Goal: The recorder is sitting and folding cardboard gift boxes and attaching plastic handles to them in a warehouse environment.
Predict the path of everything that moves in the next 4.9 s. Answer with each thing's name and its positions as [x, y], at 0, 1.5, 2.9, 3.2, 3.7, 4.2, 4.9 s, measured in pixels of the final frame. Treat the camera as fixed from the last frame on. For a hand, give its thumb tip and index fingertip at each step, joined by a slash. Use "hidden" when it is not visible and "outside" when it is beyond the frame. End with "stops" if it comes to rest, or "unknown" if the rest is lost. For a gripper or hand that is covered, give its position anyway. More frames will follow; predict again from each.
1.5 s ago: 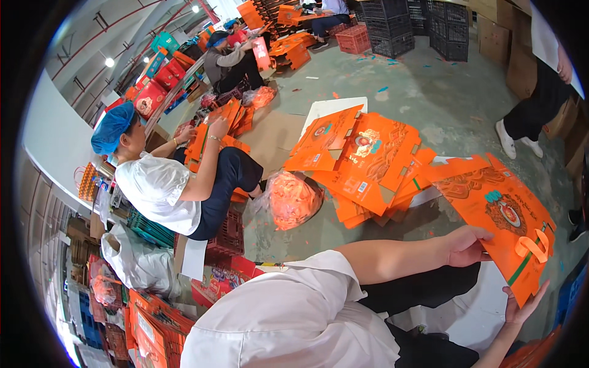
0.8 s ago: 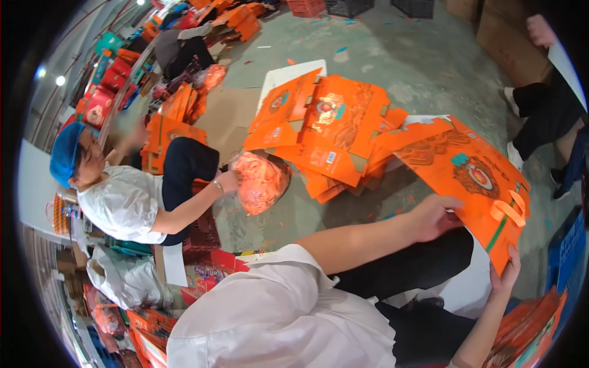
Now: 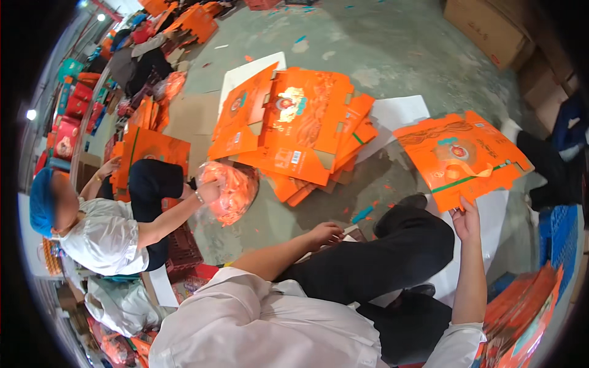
orange gift box with ribbon handle: [462, 156] [428, 159] stops
orange cardboard gift box: [241, 114] [241, 114] [241, 114] [241, 114] [240, 111] [241, 74] [526, 132]
orange ribbon handle: hidden hidden [457, 210] [462, 236] [470, 262] [480, 267] [510, 289]
left hand: [340, 230]/[343, 231] [219, 189]/[220, 181] [433, 251]/[449, 252] [377, 181]/[389, 155] [263, 156]/[256, 135] [228, 98]/[220, 92] [499, 74]/[511, 69]
right hand: [463, 197]/[462, 186] [436, 229]/[432, 225] [473, 206]/[460, 189] [504, 217]/[502, 194] [498, 250]/[501, 232] [500, 262]/[504, 246] [532, 277]/[527, 263]

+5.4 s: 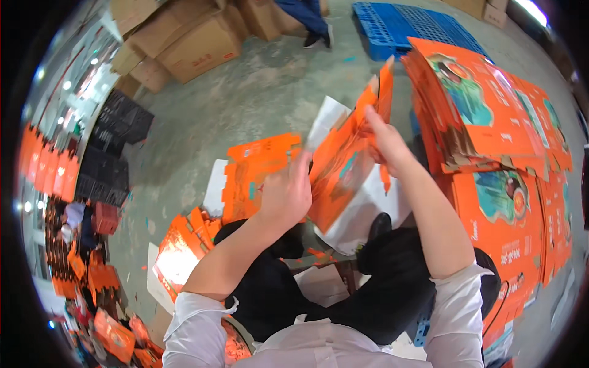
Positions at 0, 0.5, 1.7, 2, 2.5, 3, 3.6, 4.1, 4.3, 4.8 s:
orange cardboard gift box: [348, 156] [360, 153] [368, 167] [355, 162] [328, 162] [328, 164] [347, 157] [342, 160] [339, 160] [309, 184]
orange ribbon handle: [384, 175] [381, 192] hidden hidden [368, 189] hidden hidden hidden [387, 163] [353, 173]
left hand: [300, 168]/[304, 155] [354, 178]/[339, 156] [317, 184]/[321, 151] [314, 181]/[333, 156] [314, 184]/[320, 170] [308, 181]/[314, 163] [307, 197]/[335, 173] [323, 195]/[341, 171] [336, 205]/[343, 186] [310, 166]/[310, 158]
right hand: [366, 110]/[362, 134] [355, 163]/[357, 173] [334, 163]/[347, 170] [347, 165]/[359, 177] [360, 175]/[366, 178] [357, 174]/[363, 163] [390, 131]/[392, 111] [368, 128]/[368, 112] [366, 133]/[370, 126] [344, 153]/[338, 153]

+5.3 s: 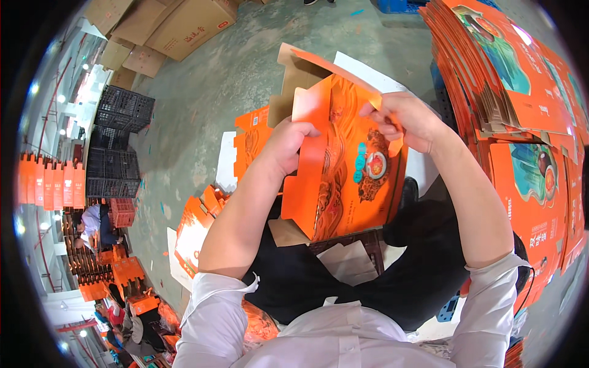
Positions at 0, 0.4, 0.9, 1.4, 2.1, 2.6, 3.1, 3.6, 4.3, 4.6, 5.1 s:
orange cardboard gift box: [341, 152] [337, 147] [338, 139] [334, 131] [348, 91] [361, 115] [318, 89] [323, 109] [341, 99] [339, 100] [332, 121]
orange ribbon handle: [390, 124] [364, 97] [376, 86] [416, 64] [392, 79] [370, 93] [449, 36] [433, 117] [342, 129] [342, 130] [357, 147]
left hand: [316, 131]/[324, 118] [318, 122]/[325, 114] [301, 125]/[307, 116] [267, 116]/[279, 105] [247, 115]/[247, 115] [334, 121]/[325, 92] [290, 107]/[287, 108] [280, 112]/[286, 103] [296, 123]/[308, 107] [303, 128]/[315, 107] [321, 122]/[338, 127]
right hand: [376, 106]/[369, 114] [367, 114]/[358, 114] [376, 92]/[365, 93] [417, 72]/[414, 74] [463, 54]/[458, 65] [390, 101]/[386, 93] [490, 43]/[495, 31] [373, 102]/[372, 100] [346, 131]/[351, 134] [345, 133]/[353, 136] [352, 143]/[354, 143]

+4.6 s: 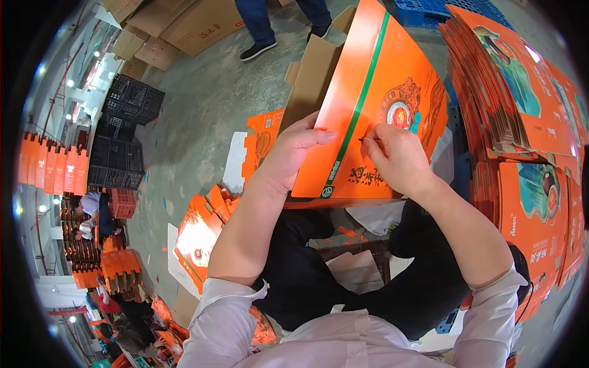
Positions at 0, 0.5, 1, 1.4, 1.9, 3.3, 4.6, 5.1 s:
orange cardboard gift box: [368, 110] [354, 130] [362, 148] [362, 144] [358, 144] [364, 143] [374, 121] [369, 145]
orange ribbon handle: [366, 140] [376, 157] [383, 169] [380, 166] [381, 166] [381, 164] [409, 124] [405, 149]
left hand: [331, 134]/[343, 114] [345, 129]/[361, 136] [374, 158]/[371, 151] [369, 160]/[371, 152] [363, 153]/[363, 153] [369, 153]/[368, 152] [360, 159]/[365, 119] [347, 157]/[357, 130]
right hand: [370, 143]/[376, 147] [371, 153]/[373, 153] [382, 162]/[382, 162] [378, 161]/[379, 161] [380, 162]/[376, 158] [393, 172]/[370, 158] [410, 102]/[398, 84] [406, 103]/[387, 112]

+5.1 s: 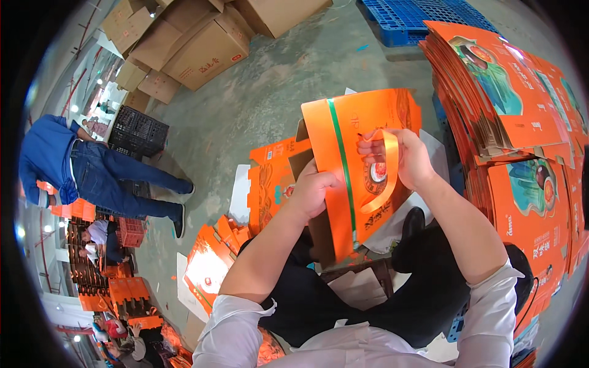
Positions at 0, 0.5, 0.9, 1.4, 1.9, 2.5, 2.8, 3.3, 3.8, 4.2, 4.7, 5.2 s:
orange cardboard gift box: [357, 170] [358, 167] [363, 168] [359, 173] [357, 173] [355, 185] [354, 173] [359, 186] [363, 177] [363, 179] [380, 182] [374, 185]
orange ribbon handle: [390, 170] [385, 198] [383, 202] [382, 205] [382, 204] [385, 202] [375, 205] [390, 201] [393, 190] [393, 194] [410, 202] [408, 202]
left hand: [338, 183]/[346, 158] [334, 180]/[343, 156] [339, 178]/[346, 158] [352, 179]/[360, 159] [356, 175]/[364, 152] [361, 176]/[369, 148] [349, 176]/[358, 156] [367, 172]/[374, 141] [369, 165]/[379, 141] [364, 149]/[374, 145] [375, 153]/[375, 144] [375, 153]/[368, 140]
right hand: [386, 128]/[371, 138] [369, 154]/[369, 156] [368, 157]/[367, 157] [373, 154]/[375, 152] [376, 151]/[378, 149] [380, 151]/[382, 150] [367, 152]/[368, 150] [386, 160]/[377, 144] [388, 143]/[387, 143] [380, 149]/[383, 151] [387, 155]/[393, 156] [383, 155]/[382, 154]

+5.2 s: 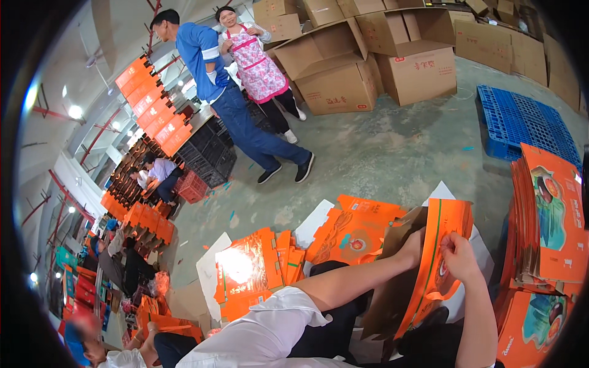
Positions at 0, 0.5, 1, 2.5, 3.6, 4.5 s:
orange cardboard gift box: [428, 267] [423, 261] [423, 266] [447, 247] [446, 261] [442, 257]
left hand: [441, 243]/[440, 231] [436, 246]/[437, 236] [429, 243]/[433, 236] [444, 269]/[432, 265] [238, 352]/[238, 352] [231, 348]/[229, 349]
right hand: [445, 247]/[445, 246] [444, 247]/[440, 243] [451, 247]/[442, 242] [483, 225]/[496, 235] [471, 223]/[471, 205] [473, 227]/[473, 209]

